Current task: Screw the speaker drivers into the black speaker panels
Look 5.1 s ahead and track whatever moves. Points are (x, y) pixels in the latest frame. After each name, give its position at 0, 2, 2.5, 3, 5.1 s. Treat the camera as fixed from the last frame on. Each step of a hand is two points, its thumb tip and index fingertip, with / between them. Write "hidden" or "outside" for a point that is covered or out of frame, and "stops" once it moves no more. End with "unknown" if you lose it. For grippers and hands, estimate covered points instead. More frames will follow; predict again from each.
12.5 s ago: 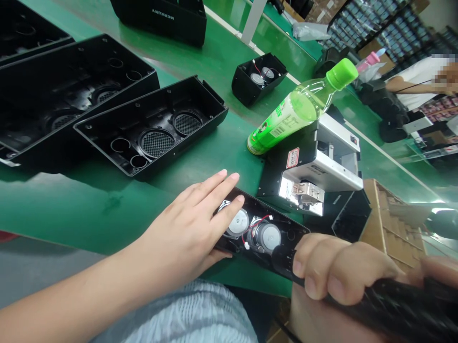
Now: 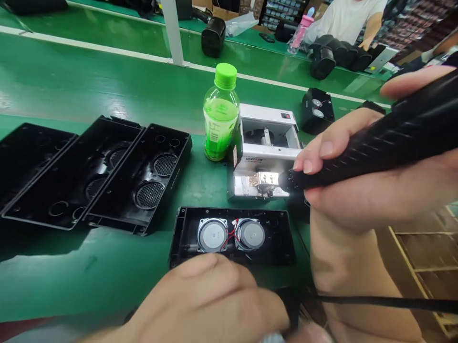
black electric screwdriver: (376, 143) hidden hidden outside hidden
left hand: (254, 320)/(268, 308) (220, 254)/(229, 264) (221, 246)/(220, 268) unknown

